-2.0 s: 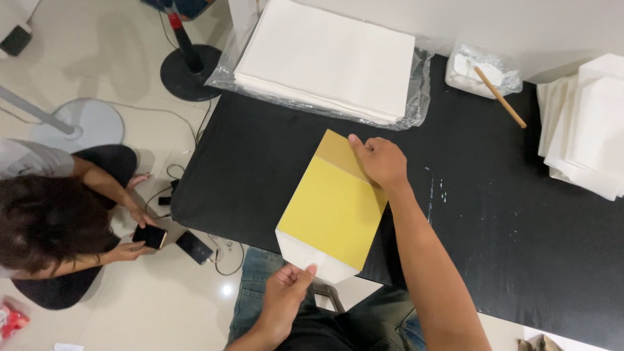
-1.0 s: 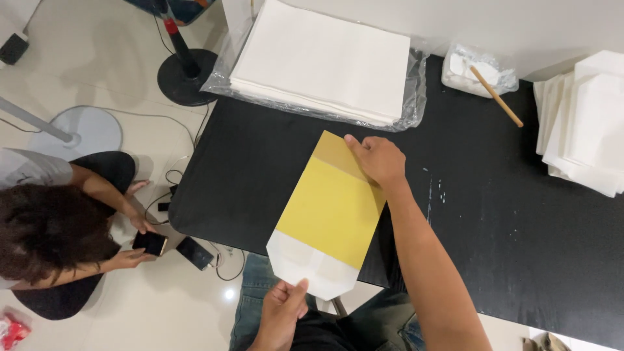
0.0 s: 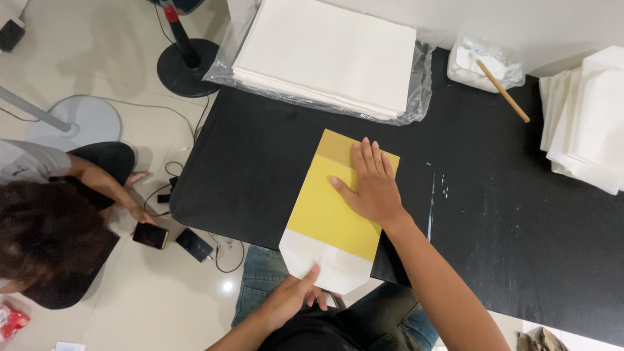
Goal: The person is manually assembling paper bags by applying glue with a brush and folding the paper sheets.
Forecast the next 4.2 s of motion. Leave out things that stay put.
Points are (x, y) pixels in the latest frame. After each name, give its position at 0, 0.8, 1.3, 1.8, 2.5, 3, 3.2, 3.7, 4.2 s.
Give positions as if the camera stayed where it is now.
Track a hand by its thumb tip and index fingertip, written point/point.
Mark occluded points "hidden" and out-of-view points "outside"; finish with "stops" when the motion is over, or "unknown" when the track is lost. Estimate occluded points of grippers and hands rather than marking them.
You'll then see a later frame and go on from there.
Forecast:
left hand: (312, 261)/(329, 293) (332, 284)/(326, 305) (334, 284)/(330, 305) (329, 278)/(323, 289) (320, 264)/(328, 266) (312, 281)/(315, 291) (309, 269)/(309, 271) (305, 284)/(303, 281) (291, 255)/(294, 269)

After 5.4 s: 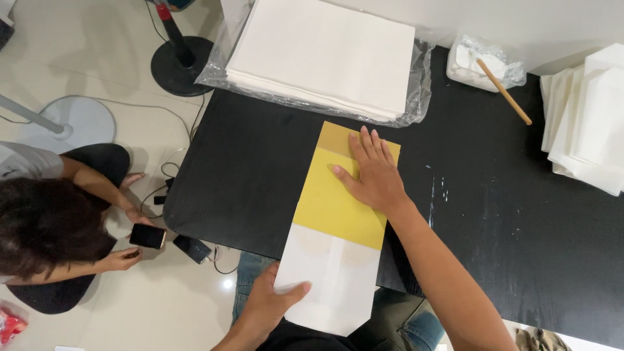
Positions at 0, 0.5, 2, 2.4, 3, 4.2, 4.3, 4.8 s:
yellow cardboard template: (345, 192) (350, 187) hidden (347, 181) (359, 218) (355, 205) (357, 197) (361, 191)
folded white paper bag: (330, 278) (319, 289) (602, 130) (597, 121) (618, 108) stops
left hand: (309, 282)/(299, 268) (297, 299)/(286, 283) unknown
right hand: (334, 167)/(351, 133) (339, 157)/(353, 124) outside outside/(623, 165) (367, 262)/(398, 231) (349, 222)/(371, 194) (350, 217)/(372, 188) (352, 209)/(374, 179)

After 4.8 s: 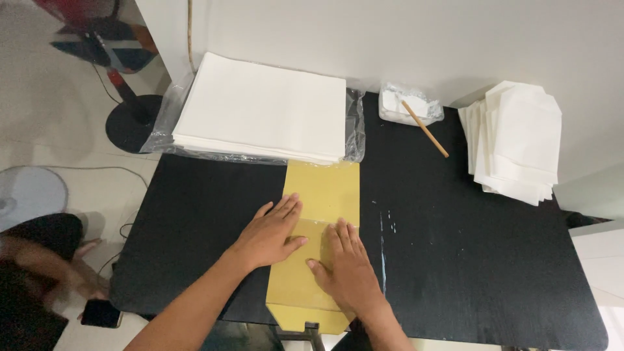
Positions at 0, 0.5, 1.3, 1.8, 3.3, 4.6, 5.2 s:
left hand: (306, 239)/(301, 203) (301, 160)/(297, 146) (294, 139)/(294, 147) (294, 141)/(299, 138) (301, 154)/(291, 141) (297, 135)/(296, 144) (302, 156)/(307, 130)
right hand: (310, 261)/(327, 228) (309, 257)/(326, 223) (314, 256)/(329, 221) (317, 254)/(330, 222) (324, 248)/(334, 220) stops

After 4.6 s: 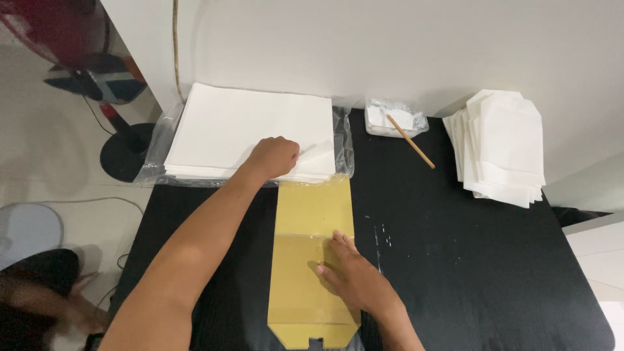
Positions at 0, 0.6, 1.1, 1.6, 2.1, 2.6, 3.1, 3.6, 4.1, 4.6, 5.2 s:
yellow cardboard template: (313, 259) (313, 259) (313, 258) (313, 257) (315, 257) (313, 255) (313, 253) (315, 255) (313, 261) (316, 211) (315, 262)
white paper sheet: (254, 130) (254, 127) (252, 127) (253, 128) (254, 129) (254, 130) (254, 128) (255, 129) (276, 169) (253, 290) (199, 332)
left hand: (285, 155)/(285, 164) (291, 175)/(295, 149) (290, 174)/(294, 150) (333, 173)/(321, 163) (331, 168)/(323, 167) (332, 165)/(321, 171) (329, 156)/(329, 158) (327, 140)/(318, 149) (322, 221)/(306, 223) (302, 338)/(301, 320) (218, 340)/(205, 286)
right hand: (316, 267)/(327, 239) (318, 265)/(326, 239) (318, 264)/(328, 237) (318, 266)/(328, 239) (317, 265)/(329, 237) (318, 266)/(328, 237) (319, 266)/(328, 239) (319, 265)/(330, 237) (333, 255)/(337, 235) (340, 279)/(332, 278) (329, 350)/(329, 312)

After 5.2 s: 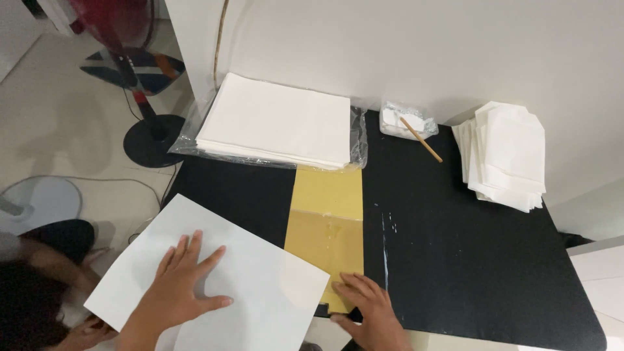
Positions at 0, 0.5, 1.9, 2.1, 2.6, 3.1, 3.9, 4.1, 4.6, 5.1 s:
yellow cardboard template: (326, 237) (323, 233) (302, 230) stops
white paper sheet: (215, 288) (216, 294) (279, 272) (282, 269) (283, 267) stops
left hand: (231, 297)/(223, 249) (232, 285)/(236, 256) (262, 247)/(255, 222) (270, 252)/(256, 220) (273, 254)/(258, 216) (273, 254)/(257, 216) (272, 253)/(259, 215) (271, 253)/(260, 215) (268, 253)/(267, 222) (268, 259)/(269, 230)
right hand: (332, 318)/(334, 285) (353, 274)/(348, 265) (313, 286)/(308, 281) (312, 281)/(308, 277) (311, 285)/(313, 283) (305, 292)/(311, 278) (302, 277)/(326, 245) (302, 278)/(327, 245) (306, 271)/(329, 240) (307, 276)/(330, 241)

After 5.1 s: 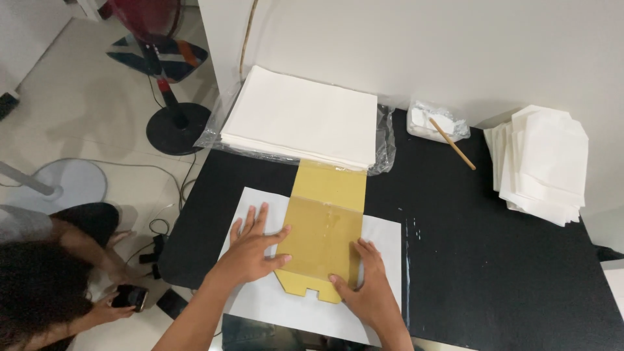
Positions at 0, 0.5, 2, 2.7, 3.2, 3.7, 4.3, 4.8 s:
yellow cardboard template: (325, 227) (323, 230) (324, 232) (340, 231) (342, 228) (341, 223) stops
white paper sheet: (306, 266) (306, 266) (322, 276) (327, 271) (329, 269) (329, 262) stops
left hand: (289, 259)/(290, 229) (289, 262)/(289, 232) (298, 223)/(278, 231) (314, 254)/(308, 216) (323, 262)/(316, 215) (323, 260)/(316, 225) (328, 264)/(321, 227) (323, 295)/(321, 246)
right hand: (328, 279)/(352, 244) (330, 279)/(354, 245) (329, 279)/(349, 248) (329, 279)/(349, 248) (330, 277)/(350, 245) (331, 273)/(351, 242) (329, 236)/(353, 237) (325, 234)/(350, 236)

